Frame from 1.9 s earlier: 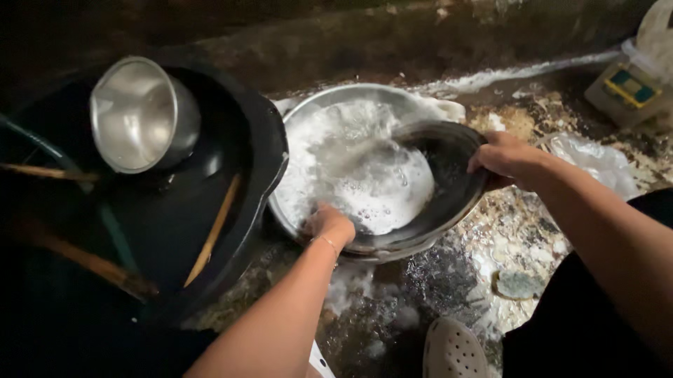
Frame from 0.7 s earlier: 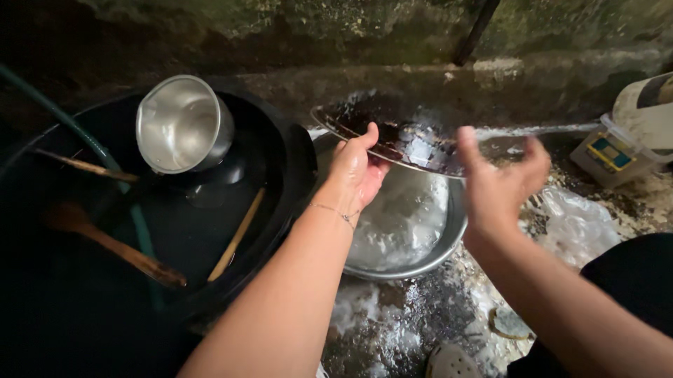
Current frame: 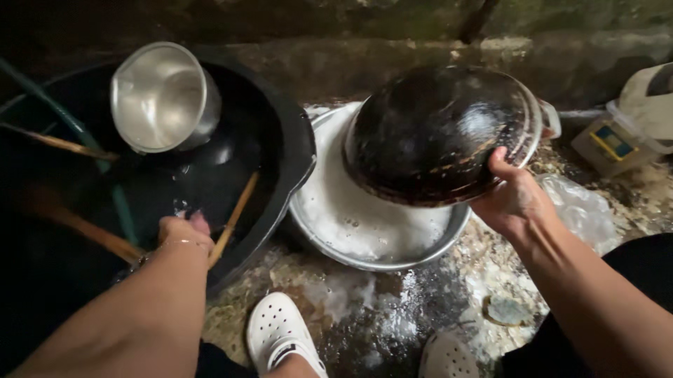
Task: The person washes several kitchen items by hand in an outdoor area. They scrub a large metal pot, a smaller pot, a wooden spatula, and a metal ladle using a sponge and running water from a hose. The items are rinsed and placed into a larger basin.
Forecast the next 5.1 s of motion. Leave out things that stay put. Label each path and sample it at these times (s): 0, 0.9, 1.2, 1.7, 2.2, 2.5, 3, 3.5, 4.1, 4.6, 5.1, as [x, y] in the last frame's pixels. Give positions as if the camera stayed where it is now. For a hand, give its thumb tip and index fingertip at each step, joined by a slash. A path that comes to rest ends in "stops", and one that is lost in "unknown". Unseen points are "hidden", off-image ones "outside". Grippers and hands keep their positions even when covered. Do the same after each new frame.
dark two-handled wok: [442, 134] [420, 142] [421, 40] [53, 149] [143, 194] [199, 198] stops
large silver metal basin: [376, 200] [376, 200] [376, 200] [376, 200] [376, 200] [402, 196] [422, 190] [441, 185] [440, 187] [444, 185] [443, 178]
left hand: [180, 204]/[190, 196] [295, 125]/[306, 125] [307, 97]/[313, 129] [198, 205]/[258, 187] [176, 210]/[235, 197] [351, 213]/[351, 219] [370, 216]/[354, 212] [401, 207]/[398, 211] [411, 201]/[399, 204] [430, 170]/[412, 159] [399, 140]/[395, 133]
right hand: [493, 150]/[490, 152] [480, 125]/[475, 129] [481, 16]/[473, 8] [195, 137]/[187, 133] [404, 196]/[423, 208] [419, 251]/[409, 250] [450, 236]/[453, 242] [496, 204]/[492, 218] [503, 203]/[494, 204] [498, 232]/[498, 236] [481, 235]/[477, 243]

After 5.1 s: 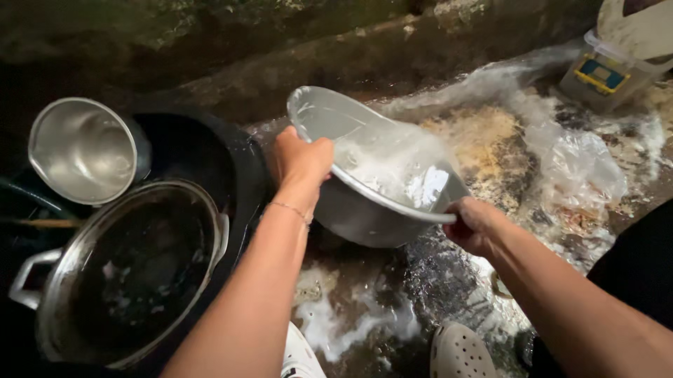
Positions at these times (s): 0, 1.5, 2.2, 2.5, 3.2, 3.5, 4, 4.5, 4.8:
large silver metal basin: [376, 173] [357, 157] [360, 141] [396, 126] [409, 187] [387, 181] stops
bunch of metal spoons: hidden [354, 146] [370, 205] [381, 189] [545, 192] [585, 180] [592, 226] [531, 158] [584, 144]
left hand: [321, 144]/[317, 137] [308, 134]/[299, 124] [340, 137]/[340, 120] [373, 117]/[381, 88] [346, 203]/[332, 199] [336, 201]/[317, 205] [544, 179]/[557, 200] [509, 173]/[516, 166] [540, 177]/[550, 183]
right hand: [449, 210]/[446, 219] [383, 211]/[381, 205] [367, 195]/[374, 206] [382, 186]/[382, 183] [531, 161]/[517, 175] [561, 170]/[547, 194] [549, 197]/[542, 188] [574, 232]/[595, 184] [580, 251]/[592, 235]

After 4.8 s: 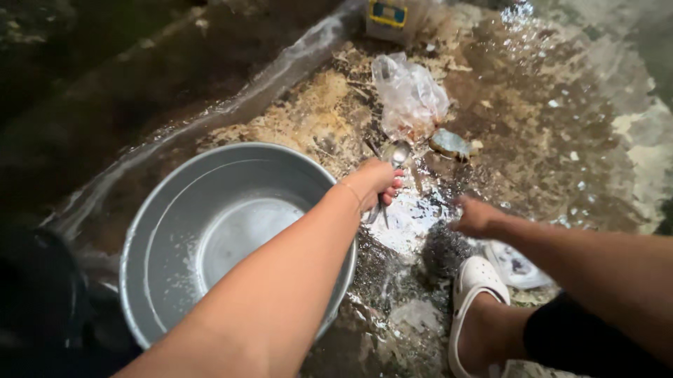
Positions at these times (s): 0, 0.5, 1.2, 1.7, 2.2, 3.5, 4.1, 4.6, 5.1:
bunch of metal spoons: [387, 176] [403, 145] [405, 149] [370, 165] [327, 280] outside [168, 357] [147, 357] [109, 349]
yellow-green sponge: [450, 144] [450, 144] [456, 167] [399, 177] [364, 213] [329, 200] [347, 281] outside outside
left hand: [390, 174]/[400, 176] [409, 166]/[409, 170] [411, 175]/[414, 177] [376, 183]/[374, 182] [362, 269]/[358, 274] [283, 308]/[286, 307] [219, 298]/[222, 288] [231, 275]/[228, 271] [17, 357]/outside
right hand: [448, 226]/[453, 203] [440, 176]/[446, 163] [448, 168]/[454, 163] [406, 147]/[394, 154] [352, 208]/[355, 215] [299, 238]/[307, 218] [299, 314]/[305, 338] [183, 263]/[194, 274] [149, 279]/[163, 282]

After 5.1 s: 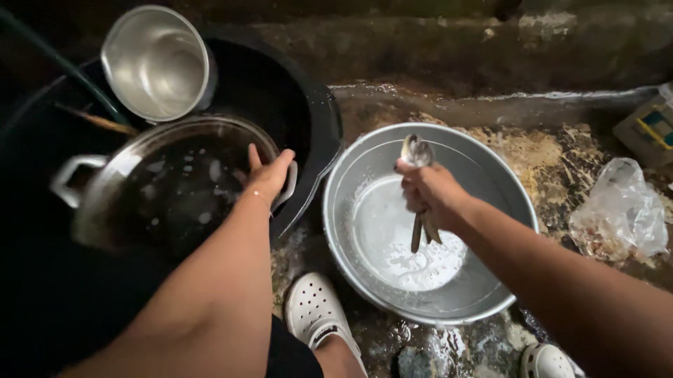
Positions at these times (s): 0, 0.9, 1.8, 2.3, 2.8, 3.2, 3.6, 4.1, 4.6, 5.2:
dark two-handled wok: [179, 189] [194, 188] stops
large silver metal basin: [429, 223] [429, 223] [429, 223] [429, 223] [429, 223] [430, 224] [464, 218] [529, 165] [519, 127] [563, 153]
bunch of metal spoons: [420, 189] [342, 185] [331, 172] [344, 157] [265, 88] [267, 135] [272, 257] stops
yellow-green sponge: [417, 363] [417, 363] [417, 363] [417, 363] [417, 363] [417, 363] [417, 363] [413, 373] [471, 253] [441, 220]
left hand: [293, 150]/[248, 142] [294, 122]/[308, 121] [270, 135]/[272, 135] [370, 144]/[367, 134] [272, 102]/[277, 109] [368, 156]/[360, 130] [384, 229]/[374, 214] [428, 186]/[450, 123] [413, 183]/[426, 110] [450, 182]/[446, 164]
right hand: [402, 168]/[412, 176] [380, 182]/[375, 192] [370, 140]/[370, 150] [381, 128]/[378, 127] [409, 149]/[415, 132] [497, 274]/[502, 270] [516, 296]/[511, 294] outside/[407, 368] [501, 252]/[485, 258] [479, 229]/[468, 209]

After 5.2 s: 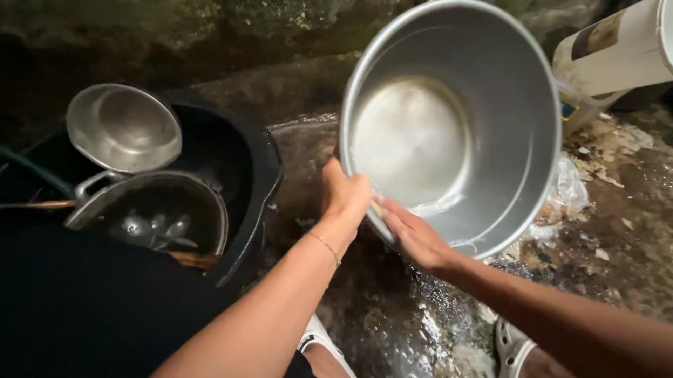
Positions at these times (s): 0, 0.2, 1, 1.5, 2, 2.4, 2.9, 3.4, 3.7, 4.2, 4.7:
large silver metal basin: [450, 131] [452, 128] [464, 121] [451, 131] [428, 131] [452, 121] [461, 138] [525, 205] [513, 224] [516, 210] [499, 199]
yellow-green sponge: [381, 212] [432, 224] [439, 218] [399, 229] [433, 228] [460, 226] [447, 235] [422, 237] [502, 201] [490, 183] [488, 222]
left hand: [359, 174]/[356, 162] [361, 178]/[353, 165] [384, 189]/[381, 187] [370, 179]/[372, 172] [376, 189]/[375, 183] [361, 168]/[350, 162] [368, 191]/[364, 184] [392, 217]/[391, 214] [380, 218]/[384, 216] [388, 214]/[393, 209] [383, 210]/[387, 208]
right hand: [400, 207]/[395, 195] [413, 215]/[408, 224] [416, 208]/[418, 229] [406, 241]/[404, 221] [435, 237]/[414, 220] [445, 233]/[417, 218] [430, 234]/[432, 233] [422, 239]/[413, 229] [501, 196]/[501, 186] [482, 194]/[484, 172] [488, 219]/[493, 207]

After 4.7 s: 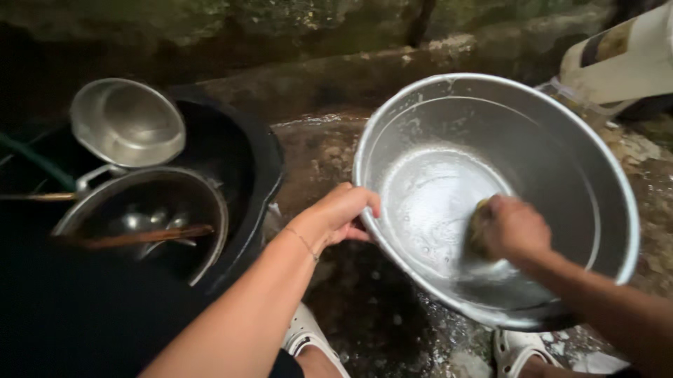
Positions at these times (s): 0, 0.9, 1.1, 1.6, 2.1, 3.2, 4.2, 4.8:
large silver metal basin: [494, 202] [482, 185] [438, 140] [418, 106] [452, 129] [439, 155] [429, 170] [422, 163]
yellow-green sponge: [483, 226] [403, 232] [426, 235] [425, 212] [460, 237] [409, 244] [421, 248] [536, 30]
left hand: [381, 210]/[384, 209] [387, 201]/[376, 190] [357, 183]/[346, 172] [343, 154]/[323, 148] [352, 160]/[343, 148] [371, 201]/[360, 191] [359, 191]/[354, 187] [411, 117]/[397, 137]
right hand: [483, 222]/[488, 210] [390, 222]/[382, 232] [402, 228]/[408, 233] [420, 219]/[399, 208] [450, 249]/[425, 232] [407, 247]/[399, 234] [413, 263]/[409, 244] [476, 93]/[499, 49]

